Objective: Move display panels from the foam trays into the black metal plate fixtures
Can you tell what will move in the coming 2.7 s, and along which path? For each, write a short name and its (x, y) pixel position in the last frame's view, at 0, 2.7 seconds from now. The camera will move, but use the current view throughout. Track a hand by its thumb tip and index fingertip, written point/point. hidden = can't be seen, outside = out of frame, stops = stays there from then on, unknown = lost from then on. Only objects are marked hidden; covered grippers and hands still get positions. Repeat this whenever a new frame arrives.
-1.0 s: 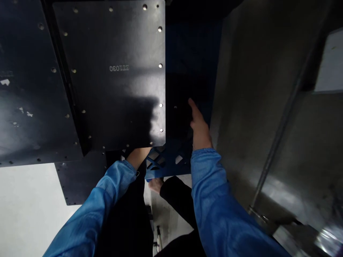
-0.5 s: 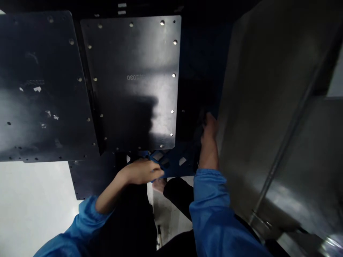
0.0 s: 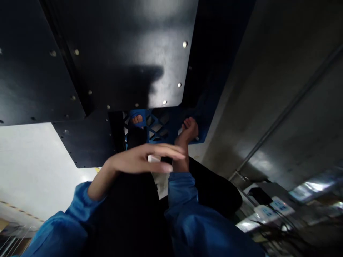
left hand: (145, 131)/(156, 141) (172, 118)/(159, 113)
right hand: (192, 121)/(189, 118) (197, 101)/(192, 102)

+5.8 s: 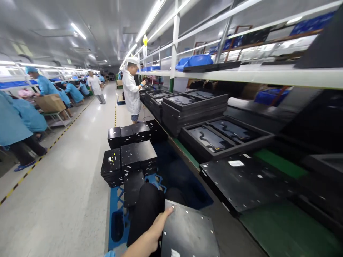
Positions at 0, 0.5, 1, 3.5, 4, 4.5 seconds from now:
stack of black metal plate fixtures: (189, 233) (205, 235) (228, 239) hidden (252, 170) (252, 170)

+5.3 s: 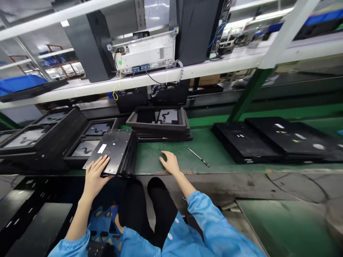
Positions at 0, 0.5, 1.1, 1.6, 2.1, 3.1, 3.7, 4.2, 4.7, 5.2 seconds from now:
black metal plate fixture with white label: (110, 151) (112, 154) (110, 154) (128, 178) (165, 170) (164, 163) (166, 163) stops
thin metal pry tool: (198, 157) (198, 157) (198, 157) (198, 157) (198, 157) (208, 173) (183, 180) (182, 183) (183, 179) (185, 176)
left hand: (111, 173)/(109, 159) (111, 174)/(109, 160) (112, 174)/(111, 161) (137, 204)/(140, 191) (171, 190)/(172, 181) (165, 187)/(176, 176) (172, 156)/(164, 147) (173, 156)/(166, 147) (173, 156)/(168, 146) (174, 176)/(176, 163)
right hand: (162, 159)/(161, 154) (178, 128)/(178, 125) (177, 138)/(185, 130) (145, 171)/(141, 170) unknown

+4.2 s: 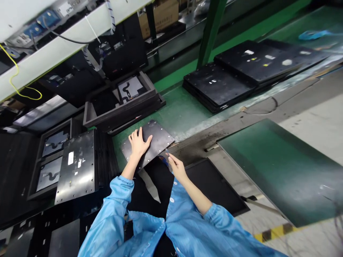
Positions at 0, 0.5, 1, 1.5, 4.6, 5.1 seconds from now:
thin metal pry tool: (168, 156) (169, 152) (169, 152) (168, 151) hidden (114, 116)
left hand: (150, 136)/(141, 128) (151, 135)/(142, 127) (158, 155)/(156, 141) (142, 147)/(148, 140) (158, 159)/(145, 142) (157, 157)/(145, 142)

